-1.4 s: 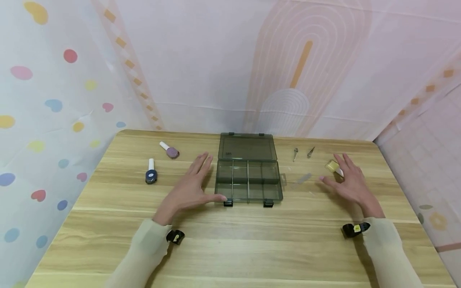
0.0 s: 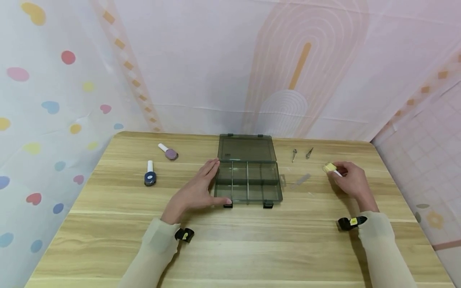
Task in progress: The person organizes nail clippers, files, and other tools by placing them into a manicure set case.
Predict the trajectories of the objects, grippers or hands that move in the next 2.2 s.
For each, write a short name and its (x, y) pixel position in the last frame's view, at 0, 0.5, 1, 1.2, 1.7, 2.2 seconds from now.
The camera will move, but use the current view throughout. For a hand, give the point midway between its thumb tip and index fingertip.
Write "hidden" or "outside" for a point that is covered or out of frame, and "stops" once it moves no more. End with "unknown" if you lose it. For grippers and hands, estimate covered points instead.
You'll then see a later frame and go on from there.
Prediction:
yellow nail polish bottle: (333, 169) (328, 168) (319, 168) (313, 167) (298, 167) (279, 168)
right hand: (319, 167) (315, 166) (306, 166) (301, 166) (285, 166) (269, 167)

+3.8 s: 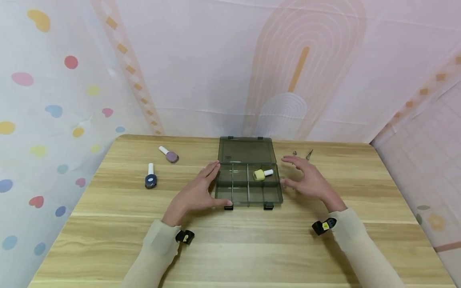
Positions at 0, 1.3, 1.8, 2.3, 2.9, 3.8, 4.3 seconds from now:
metal nail file: hidden (301, 184) (301, 184) (300, 185) (299, 182) (276, 179) (266, 189)

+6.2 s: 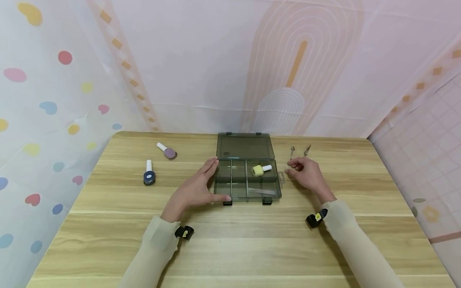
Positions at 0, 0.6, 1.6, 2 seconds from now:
small thin translucent stick: (287, 167) (286, 167) (283, 164) (273, 162)
right hand: (276, 167) (276, 167) (274, 163) (265, 163)

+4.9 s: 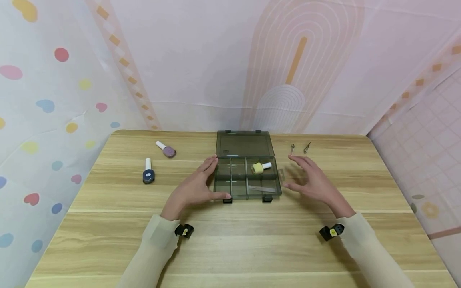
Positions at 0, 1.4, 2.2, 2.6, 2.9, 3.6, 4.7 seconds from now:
small thin translucent stick: hidden (309, 189) (309, 189) (309, 189) (308, 189) (308, 189) (298, 173)

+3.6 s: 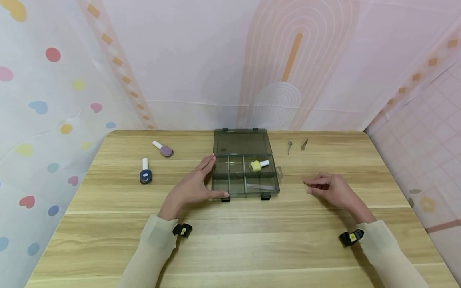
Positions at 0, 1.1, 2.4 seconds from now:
small thin translucent stick: (306, 186) (296, 171) (252, 160)
right hand: (295, 186) (286, 172) (243, 160)

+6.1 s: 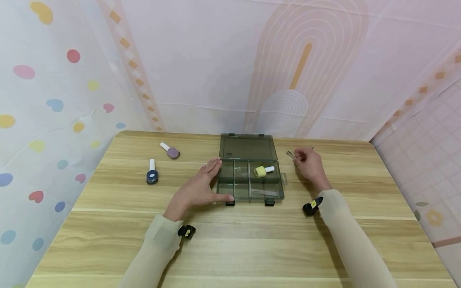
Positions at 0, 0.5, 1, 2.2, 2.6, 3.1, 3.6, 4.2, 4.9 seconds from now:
silver nail clipper: (292, 156) (289, 157) (288, 160) (260, 170) (248, 174) (241, 185) stops
right hand: (283, 155) (282, 159) (280, 162) (253, 171) (242, 176) (237, 178) (245, 173) (259, 162) (282, 154)

